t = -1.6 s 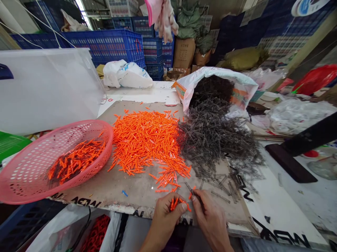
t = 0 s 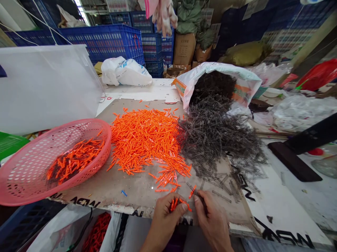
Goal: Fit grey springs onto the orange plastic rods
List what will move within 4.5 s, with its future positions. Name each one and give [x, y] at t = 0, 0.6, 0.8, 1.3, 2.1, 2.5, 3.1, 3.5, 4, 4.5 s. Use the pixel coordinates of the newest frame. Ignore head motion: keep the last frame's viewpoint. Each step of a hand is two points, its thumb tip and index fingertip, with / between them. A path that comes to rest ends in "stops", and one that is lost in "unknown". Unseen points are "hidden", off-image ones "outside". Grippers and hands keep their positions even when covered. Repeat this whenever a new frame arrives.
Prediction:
tangled grey springs: [191, 189] [187, 197] [187, 198] [188, 191] [184, 194] [184, 193] [182, 195] stops
left hand: [188, 203]/[188, 211] [188, 204]/[188, 210] [189, 204]/[189, 211] [190, 205]/[190, 212] [186, 201]/[185, 208] [185, 198]/[184, 204] [184, 197]/[185, 197] [184, 196]/[185, 197] [183, 194]/[180, 203] [183, 195]/[182, 201]
right hand: [196, 199]/[193, 195] [195, 197]/[193, 193] [196, 198]/[195, 189] [194, 198]/[191, 191] [192, 201]/[188, 196] [193, 199]/[189, 196] [188, 200]/[183, 196] stops

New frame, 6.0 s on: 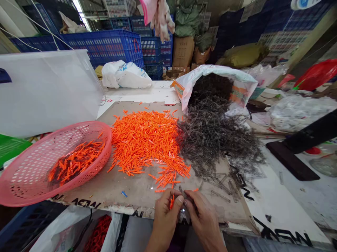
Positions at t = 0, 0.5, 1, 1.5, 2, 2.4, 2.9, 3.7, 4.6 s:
tangled grey springs: [182, 193] [182, 193] [181, 192] [183, 195] [183, 200] stops
right hand: [187, 200]/[184, 194] [187, 199]/[183, 193] [186, 200]/[183, 196] [186, 200]/[183, 197] [188, 203]/[186, 198] [187, 203]/[185, 199] [186, 203]/[183, 199] [189, 202]/[185, 202] [189, 203]/[187, 207]

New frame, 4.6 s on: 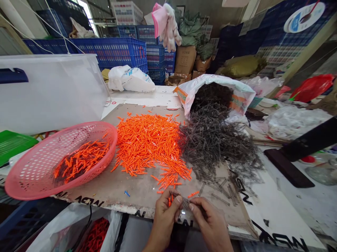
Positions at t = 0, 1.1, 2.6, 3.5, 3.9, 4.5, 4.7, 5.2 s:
right hand: [190, 204]/[188, 208] [194, 207]/[188, 205] [197, 208]/[190, 207] [193, 206]/[188, 205] [191, 211]/[185, 213] [191, 212]/[184, 212] [191, 210]/[187, 203] [190, 206]/[184, 206]

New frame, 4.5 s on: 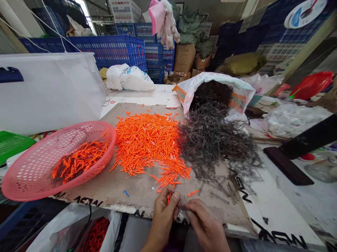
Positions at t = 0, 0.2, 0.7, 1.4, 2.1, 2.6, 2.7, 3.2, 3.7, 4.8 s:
tangled grey springs: [182, 200] [183, 199] [183, 199] [183, 201] [181, 199] [178, 191] [178, 190] [178, 189] stops
left hand: [179, 192]/[178, 199] [180, 192]/[178, 199] [179, 192]/[178, 198] [177, 191]/[177, 198] [176, 190]/[175, 197] [177, 189]/[173, 184] [177, 189]/[172, 180] [177, 193]/[178, 183] [178, 193]/[179, 185] [182, 195]/[184, 198]
right hand: [191, 211]/[183, 211] [191, 209]/[187, 202] [190, 205]/[184, 206] [196, 211]/[191, 211] [194, 210]/[189, 215] [200, 204]/[197, 202] [197, 204]/[195, 202] [197, 202]/[193, 199] [195, 201]/[192, 198] [194, 200]/[192, 197]

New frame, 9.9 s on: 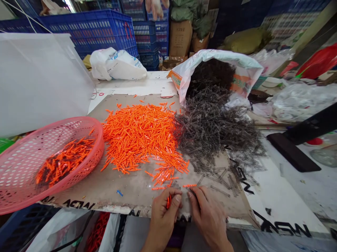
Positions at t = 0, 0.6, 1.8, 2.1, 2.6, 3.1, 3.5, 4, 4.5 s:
bunch of orange plastic rods: [168, 202] [169, 202] [169, 202] [169, 201] [169, 201] [166, 199] [161, 199] [156, 202] [163, 199]
orange plastic rod: hidden hidden hidden hidden hidden hidden hidden [173, 197] [184, 192]
grey spring: hidden hidden hidden hidden hidden [199, 186] [191, 193] [176, 199] [180, 188]
left hand: [181, 195]/[183, 199] [181, 196]/[184, 199] [181, 195]/[184, 198] [181, 196]/[184, 198] [181, 195]/[184, 198] [179, 192]/[181, 196] [173, 190]/[176, 191] [166, 191]/[166, 197] [176, 192]/[175, 194]
right hand: [192, 195]/[190, 190] [192, 195]/[189, 191] [191, 194]/[189, 191] [192, 193]/[189, 191] [192, 193]/[189, 190] [203, 195]/[198, 192] [195, 198]/[191, 197] [180, 201]/[177, 199] [187, 199]/[182, 197]

